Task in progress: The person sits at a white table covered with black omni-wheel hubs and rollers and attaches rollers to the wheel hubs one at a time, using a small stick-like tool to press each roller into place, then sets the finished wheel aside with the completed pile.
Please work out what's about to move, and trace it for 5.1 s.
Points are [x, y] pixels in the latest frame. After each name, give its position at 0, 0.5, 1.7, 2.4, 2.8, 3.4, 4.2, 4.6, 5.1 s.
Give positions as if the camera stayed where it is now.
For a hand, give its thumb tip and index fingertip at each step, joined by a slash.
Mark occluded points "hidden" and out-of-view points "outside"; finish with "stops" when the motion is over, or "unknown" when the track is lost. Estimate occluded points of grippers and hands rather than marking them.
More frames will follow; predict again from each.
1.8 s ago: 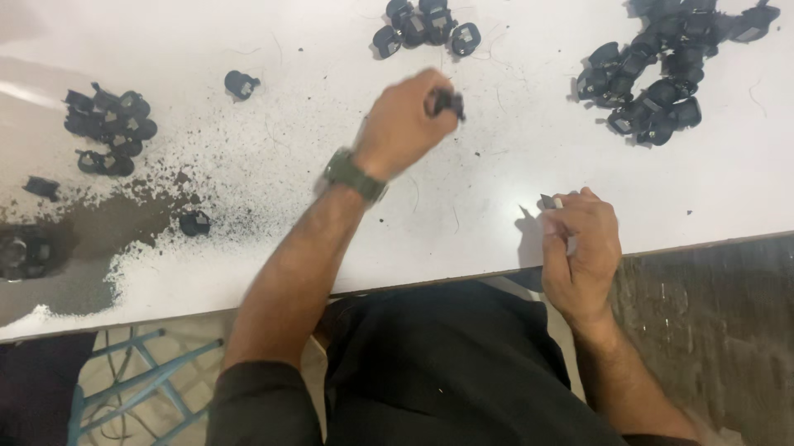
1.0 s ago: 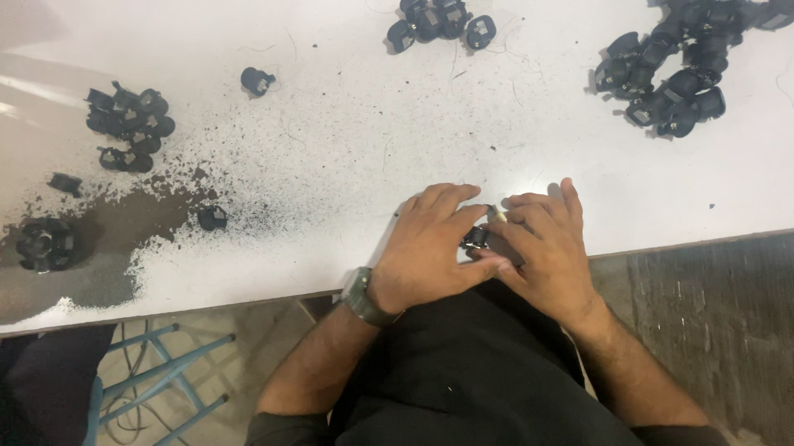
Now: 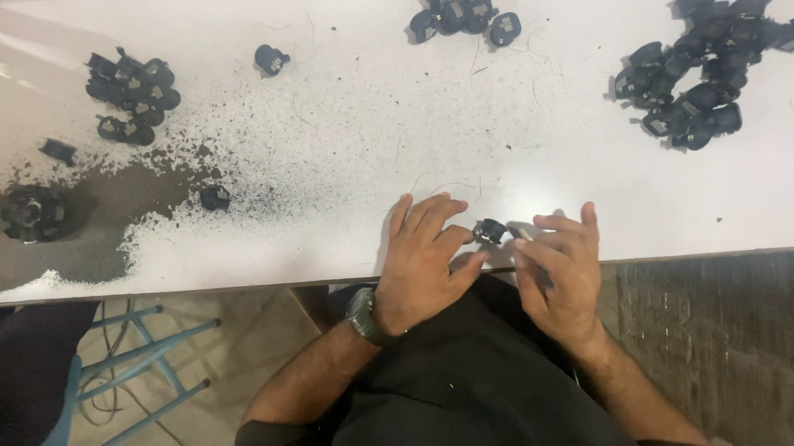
small blade tool with pale handle: [521, 233] [503, 253] [506, 261] [510, 265] [518, 268] [534, 199] [510, 208] [514, 210] [516, 205]
left hand: [482, 257]/[469, 238] [467, 244]/[465, 235] [470, 250]/[473, 239] [471, 243]/[472, 236] [480, 239]/[481, 228] [478, 241]/[471, 210] [472, 245]/[473, 235] [463, 236]/[461, 227] [471, 231]/[469, 223]
right hand: [511, 251]/[517, 241] [491, 249]/[496, 240] [495, 253]/[500, 243] [500, 256]/[504, 250] [507, 253]/[509, 249] [513, 243]/[520, 215] [491, 243]/[502, 218] [495, 246]/[504, 221] [498, 247]/[507, 218]

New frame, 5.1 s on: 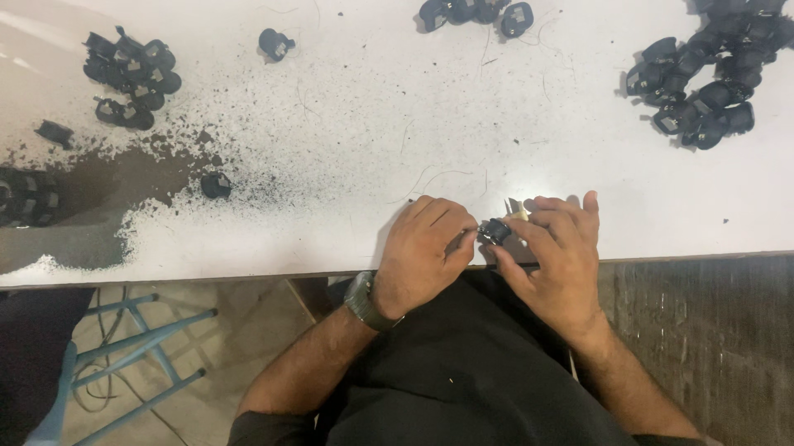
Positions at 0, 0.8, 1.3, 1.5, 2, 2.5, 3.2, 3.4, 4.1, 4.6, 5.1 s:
small blade tool with pale handle: [519, 211] [513, 270] [586, 222] [620, 200] [536, 199] [518, 210] [518, 274] [519, 277] [514, 275] [516, 281] [526, 209]
black roller piece: [494, 232] [501, 239] [521, 220] [669, 137] stops
black roller piece: [433, 15] [433, 15] [433, 15] [433, 15] [481, 181] [510, 231] [504, 231] stops
left hand: [473, 235]/[471, 227] [482, 249]/[477, 244] [492, 245]/[486, 235] [445, 111]/[430, 83] [453, 187]/[469, 170] [475, 243]/[490, 221] [481, 249]/[482, 239] [484, 248]/[484, 242] [482, 248]/[481, 240] [480, 248]/[486, 232] [484, 237]/[489, 221]
right hand: [499, 252]/[510, 223] [506, 268]/[514, 263] [531, 240]/[537, 230] [611, 206]/[634, 197] [522, 236]/[522, 215] [496, 249]/[512, 222] [505, 265]/[515, 257] [504, 263]/[512, 257] [506, 266]/[512, 264] [504, 263]/[505, 258] [499, 254]/[517, 220]

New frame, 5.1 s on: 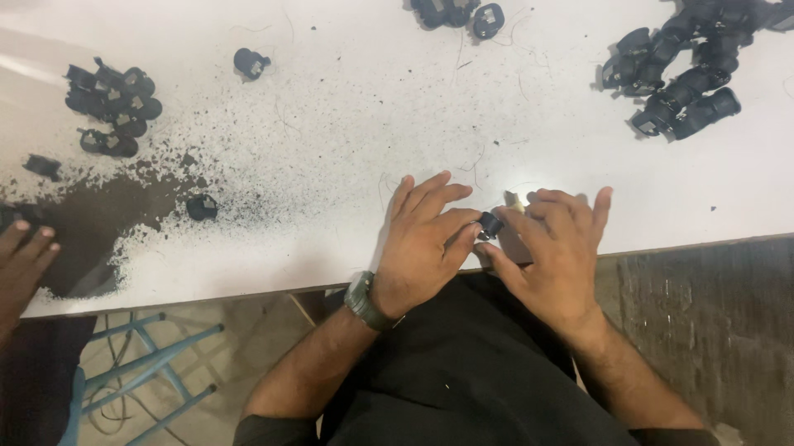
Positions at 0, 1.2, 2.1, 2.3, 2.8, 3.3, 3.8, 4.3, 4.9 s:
small blade tool with pale handle: [514, 202] [508, 268] [546, 205] [549, 205] [505, 197] [512, 213] [505, 269] [508, 275] [509, 277]
black roller piece: [489, 225] [489, 239] [629, 135] stops
black roller piece: [488, 21] [488, 21] [488, 21] [491, 16] [487, 230] stops
left hand: [473, 233]/[477, 216] [471, 245]/[460, 243] [477, 55]/[441, 63] [514, 16]/[480, 4] [472, 244]/[477, 219] [471, 254]/[472, 242] [470, 246]/[466, 237] [479, 256]/[477, 247] [470, 254]/[467, 242]
right hand: [490, 248]/[505, 213] [498, 265]/[512, 258] [554, 217]/[566, 206] [550, 213]/[562, 202] [486, 251]/[496, 210] [490, 252]/[503, 226] [493, 262]/[502, 257] stops

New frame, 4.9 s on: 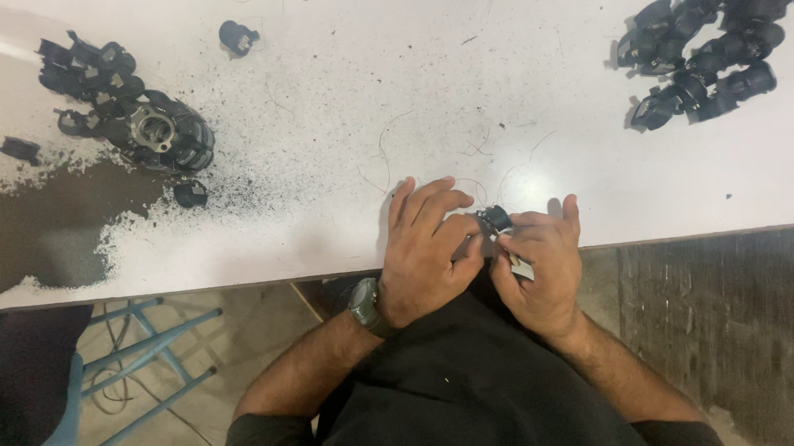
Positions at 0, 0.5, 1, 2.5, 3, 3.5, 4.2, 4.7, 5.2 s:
small blade tool with pale handle: [516, 263] [517, 264] [517, 264] [523, 203] [520, 206] [534, 204] [512, 257] [616, 181] [616, 170]
black roller piece: [496, 219] [496, 220] [496, 221] [498, 220] [495, 225] [496, 221] [498, 219] [585, 155] [655, 124]
left hand: [475, 239]/[473, 227] [478, 242]/[477, 233] [475, 232]/[474, 225] [482, 227]/[483, 215] [483, 235]/[483, 225] [477, 230]/[468, 226] [484, 233]/[473, 226] [412, 140]/[410, 139] [483, 269]/[471, 264]
right hand: [500, 247]/[507, 241] [500, 248]/[504, 242] [500, 248]/[505, 242] [490, 237]/[508, 213] [493, 241]/[507, 217] [504, 240]/[516, 215] [503, 249]/[508, 242] [601, 183]/[633, 168] [608, 172]/[616, 171]

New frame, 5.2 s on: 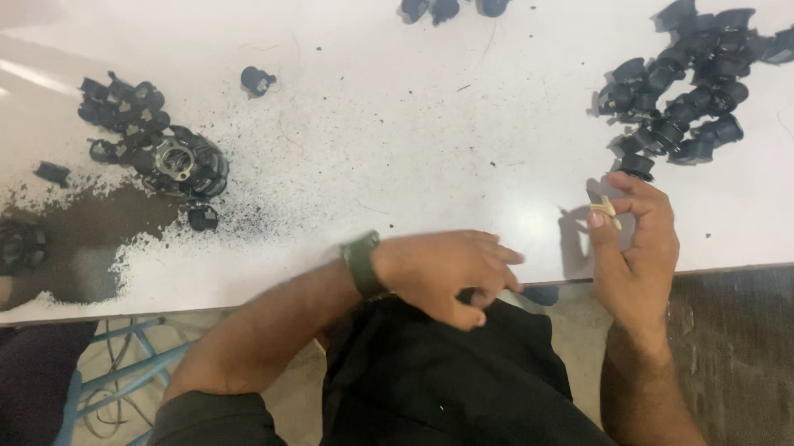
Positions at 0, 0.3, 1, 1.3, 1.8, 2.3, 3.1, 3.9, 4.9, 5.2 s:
small blade tool with pale handle: [604, 208] [589, 215] [503, 221] [515, 227] [525, 225] [529, 227] [515, 285] [510, 295] [523, 225] [522, 228]
black roller piece: [413, 9] [413, 5] [481, 243] [495, 244] [493, 247] [492, 244] [494, 247] [492, 250] [501, 243] [500, 247]
left hand: [479, 299]/[468, 293] [428, 14]/outside [473, 255]/[487, 223] [472, 259]/[481, 239] [467, 256]/[479, 234] [473, 273]/[466, 255] [481, 267]/[483, 258] [478, 262]/[477, 251] [481, 252]/[478, 242] [483, 266]/[484, 254]
right hand: [597, 210]/[604, 209] [582, 219]/[595, 213] [485, 264]/[495, 231] [493, 262]/[507, 235] [490, 275]/[511, 237] [495, 267]/[515, 241] [500, 275]/[505, 268] [498, 276]/[500, 276] [497, 260]/[513, 236] [498, 264]/[511, 239]

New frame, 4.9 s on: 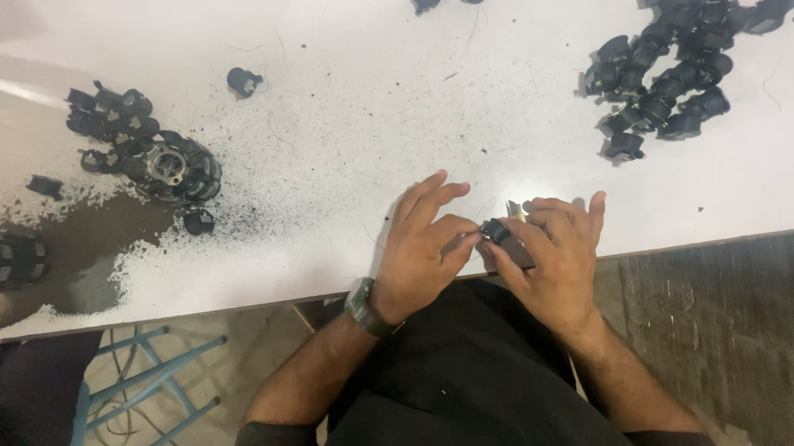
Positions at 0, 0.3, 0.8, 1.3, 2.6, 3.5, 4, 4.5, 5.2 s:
small blade tool with pale handle: [515, 212] [514, 215] [510, 215] [513, 217] [536, 219] [587, 181] [720, 45] [593, 89] [442, 141]
black roller piece: [494, 230] [493, 235] [488, 238] [489, 238] [607, 139] [607, 139] hidden hidden hidden
black roller piece: [198, 222] [198, 222] [198, 222] [198, 222] [198, 222] [198, 222] [198, 222] [198, 222] [332, 148]
bunch of black roller pieces: [667, 72] [667, 72] [667, 72] [667, 72] [667, 72] [667, 72] [709, 26] hidden hidden
left hand: [474, 240]/[471, 231] [477, 254]/[477, 243] [470, 242]/[466, 238] [469, 238]/[461, 234] [438, 172]/[437, 138] [548, 7]/outside [681, 135]/outside [504, 270]/[524, 195] [332, 160]/[319, 146]
right hand: [491, 248]/[506, 223] [492, 252]/[504, 227] [490, 256]/[499, 227] [492, 256]/[502, 227] [544, 228]/[551, 209] [588, 188]/[599, 170] [718, 50]/[721, 59] unknown

